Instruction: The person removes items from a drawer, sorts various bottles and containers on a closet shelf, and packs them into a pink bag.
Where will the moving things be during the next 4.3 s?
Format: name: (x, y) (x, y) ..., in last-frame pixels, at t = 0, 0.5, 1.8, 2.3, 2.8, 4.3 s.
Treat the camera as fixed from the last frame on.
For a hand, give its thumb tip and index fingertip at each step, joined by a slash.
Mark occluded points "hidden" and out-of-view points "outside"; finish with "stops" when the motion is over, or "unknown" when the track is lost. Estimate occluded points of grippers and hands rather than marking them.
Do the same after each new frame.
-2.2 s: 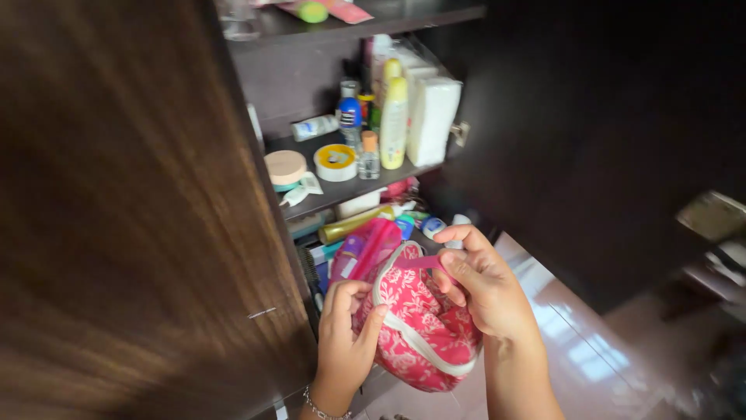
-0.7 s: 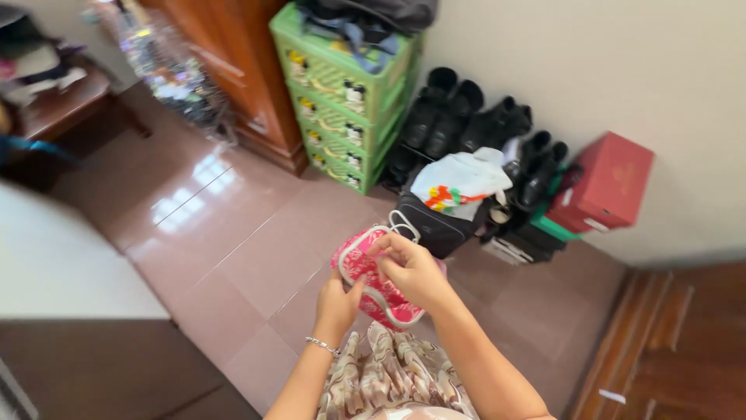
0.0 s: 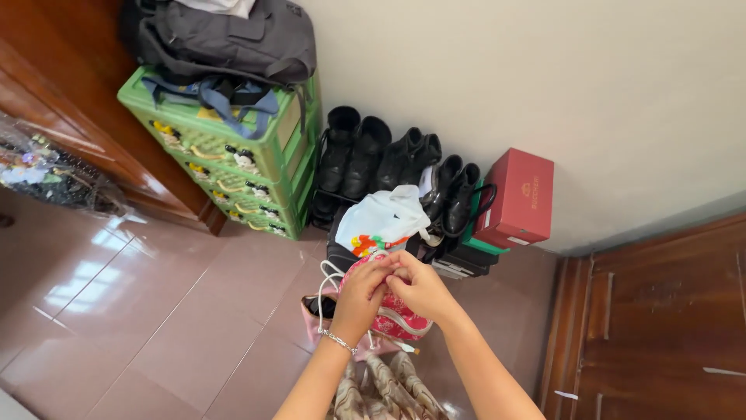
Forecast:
pink floral cosmetic bag: (390, 306) (390, 243) (359, 297) (341, 368) (356, 397) (388, 239)
white plastic bag: (382, 220) (384, 207) (382, 256) (391, 321) (387, 324) (384, 302)
left hand: (386, 285)/(393, 266) (399, 255)/(396, 246) (363, 317)/(361, 315) (354, 380)/(352, 384) (374, 417)/outside (390, 237)/(390, 251)
right hand: (391, 280)/(384, 266) (413, 219)/(411, 213) (411, 252)/(404, 253) (408, 314)/(400, 312) (410, 322)/(402, 317) (435, 235)/(423, 231)

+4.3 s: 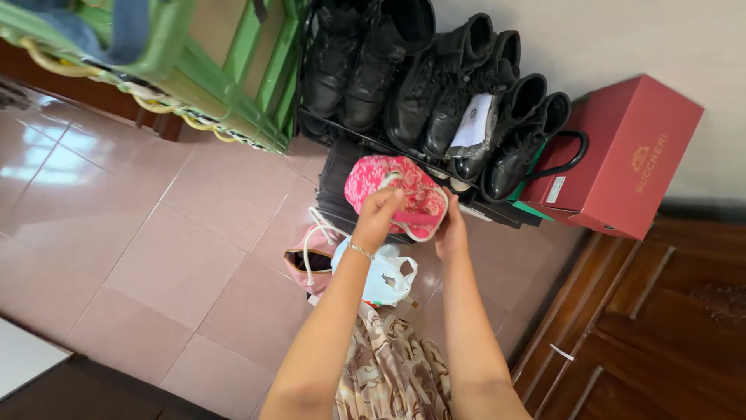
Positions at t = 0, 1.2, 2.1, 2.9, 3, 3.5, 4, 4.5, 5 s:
white plastic bag: (379, 274) (374, 286) (350, 261) (334, 279) (333, 281) (287, 355) stops
left hand: (401, 194)/(398, 211) (349, 254)/(339, 241) (359, 285)/(361, 280) (363, 292)/(355, 281) (361, 294)/(353, 283) (317, 327)/(303, 308) outside outside outside
right hand: (458, 196)/(443, 186) (392, 284)/(415, 273) (367, 286)/(364, 287) (364, 302)/(387, 280) (365, 304)/(389, 280) (369, 303)/(376, 281) (188, 358)/(181, 350) outside outside

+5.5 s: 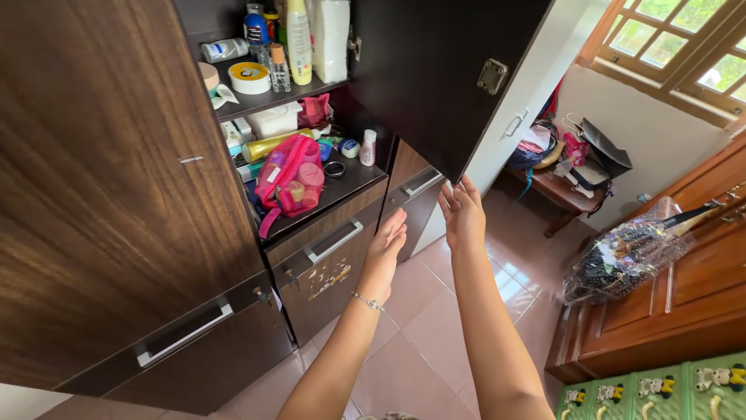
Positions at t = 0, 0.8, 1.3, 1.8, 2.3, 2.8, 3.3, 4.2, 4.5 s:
bright pink mesh pouch: (290, 176) (290, 176) (290, 176) (271, 161) (271, 166) (267, 166) (313, 214) (416, 326) (470, 369)
dark mirrored cabinet door: (445, 72) (322, 79) (228, 45) (239, 54) (239, 54) (239, 54) (239, 54) hidden hidden
left hand: (403, 234)/(401, 210) (320, 238)/(319, 213) (234, 228)/(243, 206) (256, 227)/(251, 215) (268, 216)/(269, 208) (262, 204)/(257, 188) (305, 209)/(311, 191) (444, 328)/(439, 320) (503, 384)/(505, 377)
right hand: (459, 190)/(461, 175) (361, 206)/(357, 206) (254, 186)/(255, 177) (266, 199)/(278, 182) (263, 189)/(272, 185) (291, 182)/(292, 184) (360, 210)/(357, 208) (446, 332)/(450, 317) (514, 387)/(520, 385)

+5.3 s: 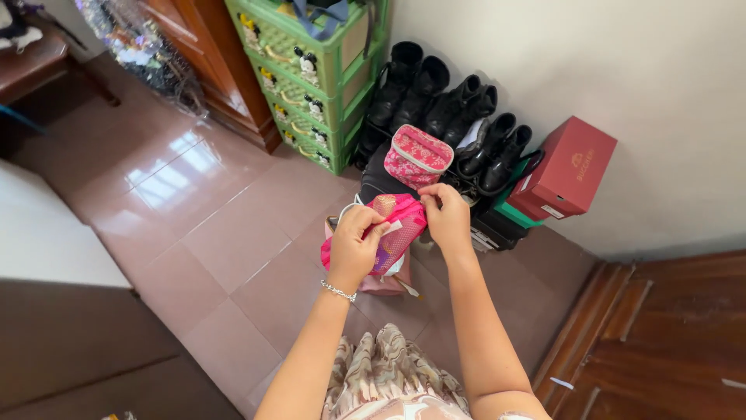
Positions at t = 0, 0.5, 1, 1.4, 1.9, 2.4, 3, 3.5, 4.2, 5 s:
bright pink mesh pouch: (382, 233) (379, 212) (382, 231) (379, 215) (373, 209) (374, 219) (366, 214) (372, 225) stops
left hand: (388, 224)/(379, 223) (406, 203)/(401, 199) (367, 232)/(347, 218) (379, 230)/(360, 217) (375, 237)/(359, 226) (371, 242)/(361, 233) (353, 227)/(345, 227) (358, 238)/(338, 238) (346, 225)/(336, 214) (420, 129)/(430, 115)
right hand: (423, 195)/(422, 190) (408, 220)/(408, 198) (406, 242)/(410, 234) (399, 231)/(401, 223) (395, 228)/(398, 223) (389, 245)/(396, 239) (375, 239)/(390, 235) (380, 255)/(396, 250) (418, 242)/(419, 238) (490, 185)/(487, 178)

